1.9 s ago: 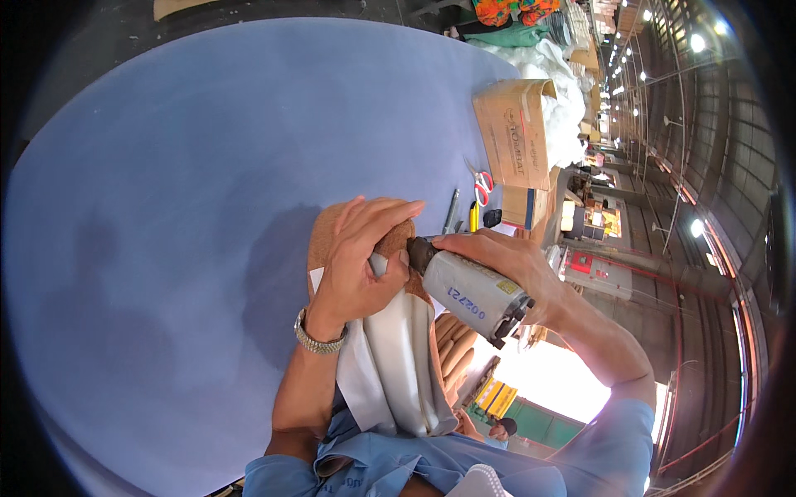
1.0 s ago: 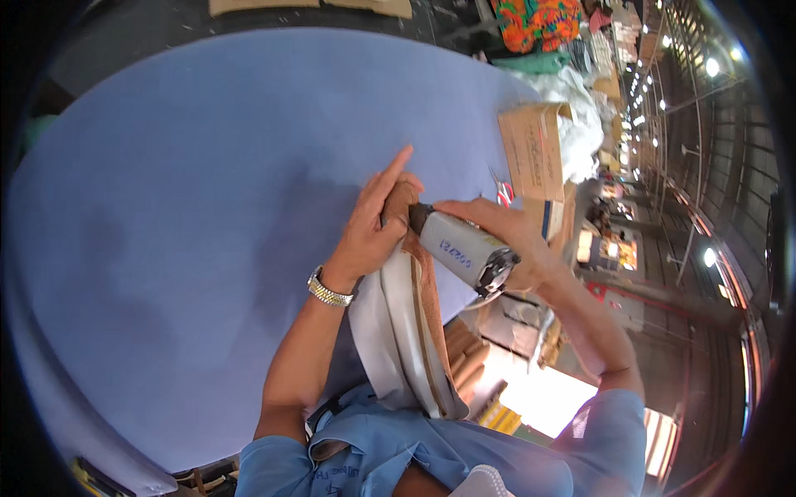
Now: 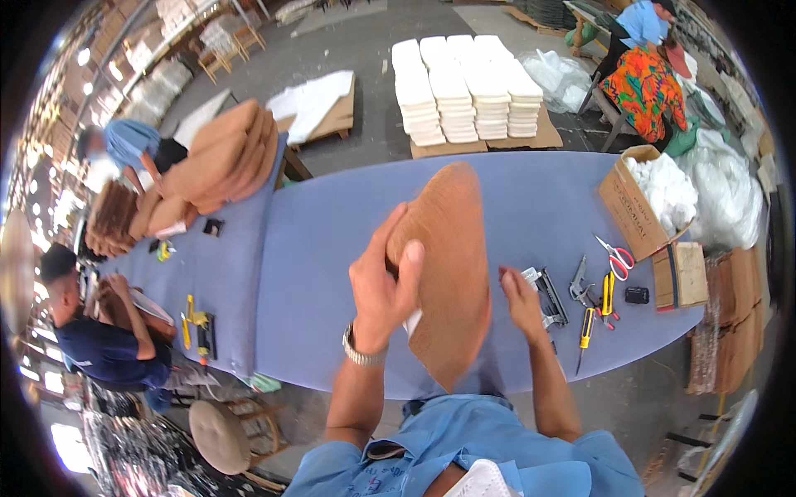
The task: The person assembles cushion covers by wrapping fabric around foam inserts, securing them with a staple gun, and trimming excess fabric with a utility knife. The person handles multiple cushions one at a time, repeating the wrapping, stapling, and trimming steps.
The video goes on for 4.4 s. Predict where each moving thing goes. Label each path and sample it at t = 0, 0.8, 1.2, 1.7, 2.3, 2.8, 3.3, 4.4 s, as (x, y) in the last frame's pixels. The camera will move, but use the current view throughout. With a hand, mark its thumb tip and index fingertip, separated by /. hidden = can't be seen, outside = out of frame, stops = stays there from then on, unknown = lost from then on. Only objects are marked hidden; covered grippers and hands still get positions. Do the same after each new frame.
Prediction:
brown fabric-covered foam cushion: (444, 273) (432, 293) (430, 283) (426, 292) (377, 340) (399, 349) (384, 338) (343, 314)
left hand: (421, 246)/(400, 211) (421, 280)/(403, 251) (402, 273)/(403, 251) (417, 319)/(381, 284) (371, 353)/(318, 336) (380, 418)/(334, 398) (322, 398)/(299, 370) (300, 305)/(327, 264)
right hand: (505, 277)/(501, 268) (425, 275)/(427, 223) (390, 220)/(422, 217) (407, 174)/(402, 221) (380, 246)/(371, 266) (458, 263)/(450, 278) (461, 273)/(451, 274) (351, 268)/(350, 249)

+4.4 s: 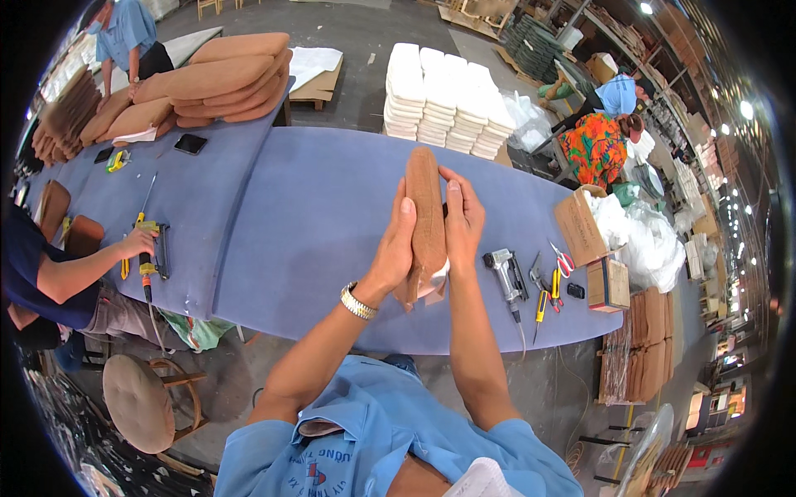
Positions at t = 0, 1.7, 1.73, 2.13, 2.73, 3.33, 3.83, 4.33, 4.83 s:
brown fabric-covered foam cushion: (425, 224) (452, 242) (453, 239) (459, 243) (467, 234) (445, 207) (465, 220) (467, 210) (471, 197)
left hand: (407, 198)/(412, 178) (460, 194)/(448, 173) (460, 193)/(449, 173) (460, 176)/(457, 178) (459, 184)/(462, 185) (438, 166)/(451, 174) (462, 180)/(460, 173) (454, 177)/(459, 178) (446, 175)/(455, 178)
right hand: (457, 182)/(446, 171) (459, 183)/(456, 170) (458, 181)/(456, 167) (470, 173)/(464, 172) (474, 179)/(473, 180) (453, 172)/(451, 175) (471, 175)/(468, 176) (469, 178)/(468, 181) (482, 181)/(478, 189)

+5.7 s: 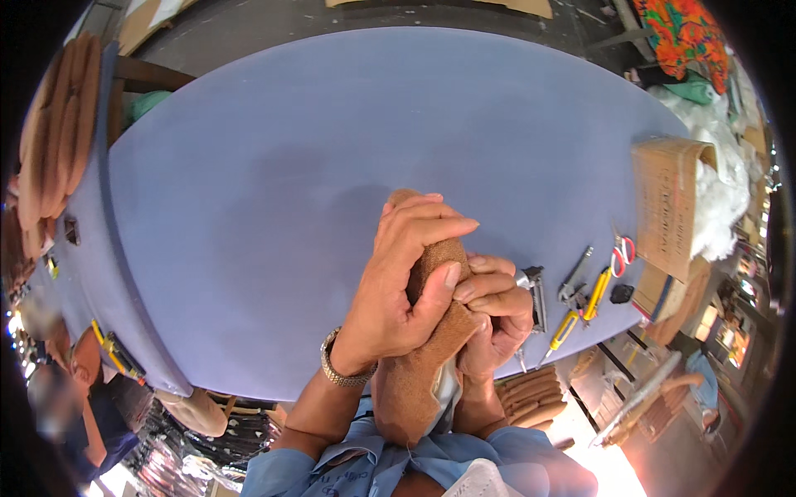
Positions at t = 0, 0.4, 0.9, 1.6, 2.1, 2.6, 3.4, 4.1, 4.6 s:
brown fabric-covered foam cushion: (419, 326) (437, 333) (432, 335) (418, 322) (410, 314) (401, 310) (400, 311) (411, 324) (351, 389)
silver pneumatic staple gun: (530, 302) (532, 298) (597, 323) (534, 359) (534, 328) (528, 313) (522, 306) (532, 318) (486, 321)
left hand: (453, 271)/(465, 227) (466, 284)/(484, 232) (468, 292)/(480, 216) (461, 303)/(472, 208) (448, 281)/(475, 194) (474, 176)/(456, 221) (478, 181)/(452, 215) (416, 147)/(411, 179) (274, 327)/(261, 283)
right hand: (473, 318)/(470, 303) (496, 316)/(530, 290) (563, 331)/(597, 281) (529, 366)/(510, 304) (527, 335)/(486, 265) (514, 325)/(466, 247) (490, 325)/(467, 235) (512, 344)/(536, 298) (494, 312)/(509, 282)

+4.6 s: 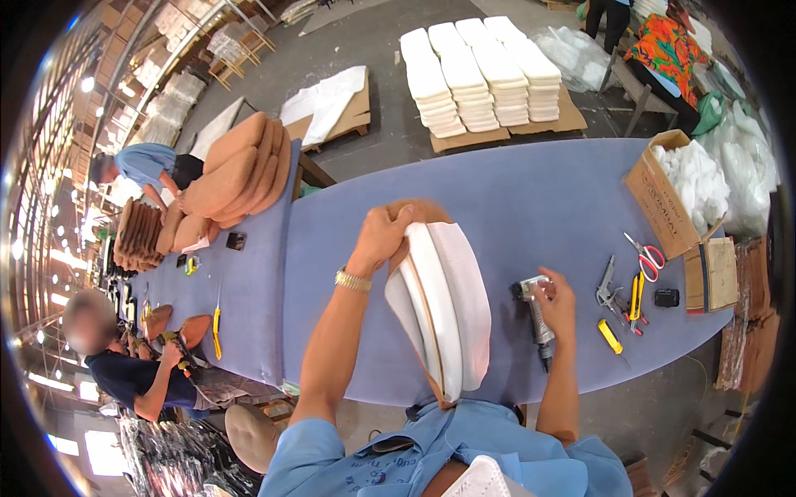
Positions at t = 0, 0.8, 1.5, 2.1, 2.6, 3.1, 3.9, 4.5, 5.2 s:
brown fabric-covered foam cushion: (435, 298) (382, 340) (401, 389) (371, 409) (331, 418) (333, 392) (389, 375) (425, 316) (428, 307)
left hand: (413, 211)/(408, 219) (390, 357)/(355, 311) (436, 405)/(405, 358) (372, 442)/(344, 404) (311, 427)/(281, 399) (278, 408)/(275, 397) (339, 419)/(351, 419) (403, 376)/(422, 366) (432, 372)/(422, 361)
right hand: (535, 287)/(542, 269) (383, 240)/(363, 247) (401, 357)/(425, 287) (392, 337)/(377, 310) (340, 362)/(334, 352) (369, 332)/(370, 315) (424, 305)/(431, 295) (419, 279)/(421, 238) (443, 333)/(420, 317)

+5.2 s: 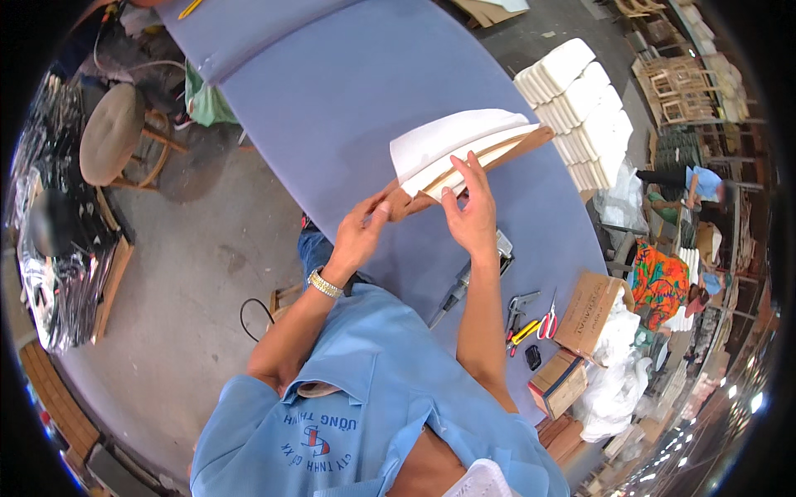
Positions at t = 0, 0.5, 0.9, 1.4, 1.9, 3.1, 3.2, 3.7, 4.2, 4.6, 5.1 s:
left hand: (387, 209)/(378, 190) (400, 214)/(392, 180) (402, 215)/(395, 182) (405, 228)/(400, 196) (403, 219)/(399, 184) (390, 207)/(398, 182) (388, 206)/(399, 179) (393, 229)/(384, 192) (384, 209)/(394, 172) (381, 200)/(390, 169) (389, 213)/(400, 183)
right hand: (450, 189)/(453, 158) (421, 209)/(423, 202) (420, 201)/(424, 200) (420, 210)/(425, 209) (413, 205)/(421, 200) (401, 200)/(406, 203) (401, 198)/(407, 200) (410, 218)/(417, 221) (400, 193)/(405, 196) (407, 197)/(405, 190) (466, 270)/(489, 265)

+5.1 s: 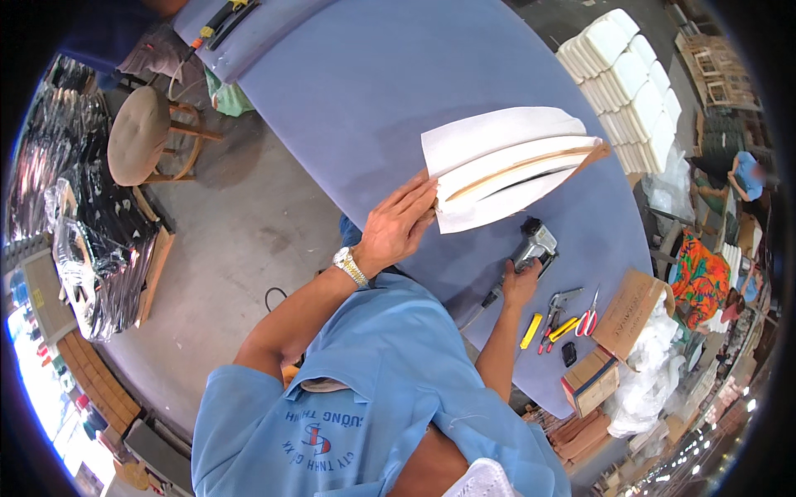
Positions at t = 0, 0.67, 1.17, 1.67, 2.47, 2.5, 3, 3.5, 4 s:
brown fabric-covered foam cushion: (510, 170) (507, 173) (505, 168) (508, 170) (500, 190) (498, 188) (501, 157) (500, 156) (498, 122)
silver pneumatic staple gun: (532, 252) (496, 259) (465, 249) (462, 252) (461, 286) (460, 284) (455, 234) (515, 270) (507, 280)
left hand: (426, 216)/(436, 186) (437, 223)/(442, 194) (433, 223)/(439, 192) (429, 225)/(438, 193) (425, 250)/(440, 216) (425, 248)/(440, 216) (426, 217)/(424, 175) (427, 208)/(418, 170) (386, 125)/(402, 97)
right hand: (508, 264)/(532, 260) (481, 280)/(506, 252) (452, 262)/(471, 226) (449, 263)/(466, 226) (444, 282)/(462, 248) (444, 281)/(462, 247) (442, 248)/(459, 212) (498, 278)/(521, 261) (477, 267)/(497, 253)

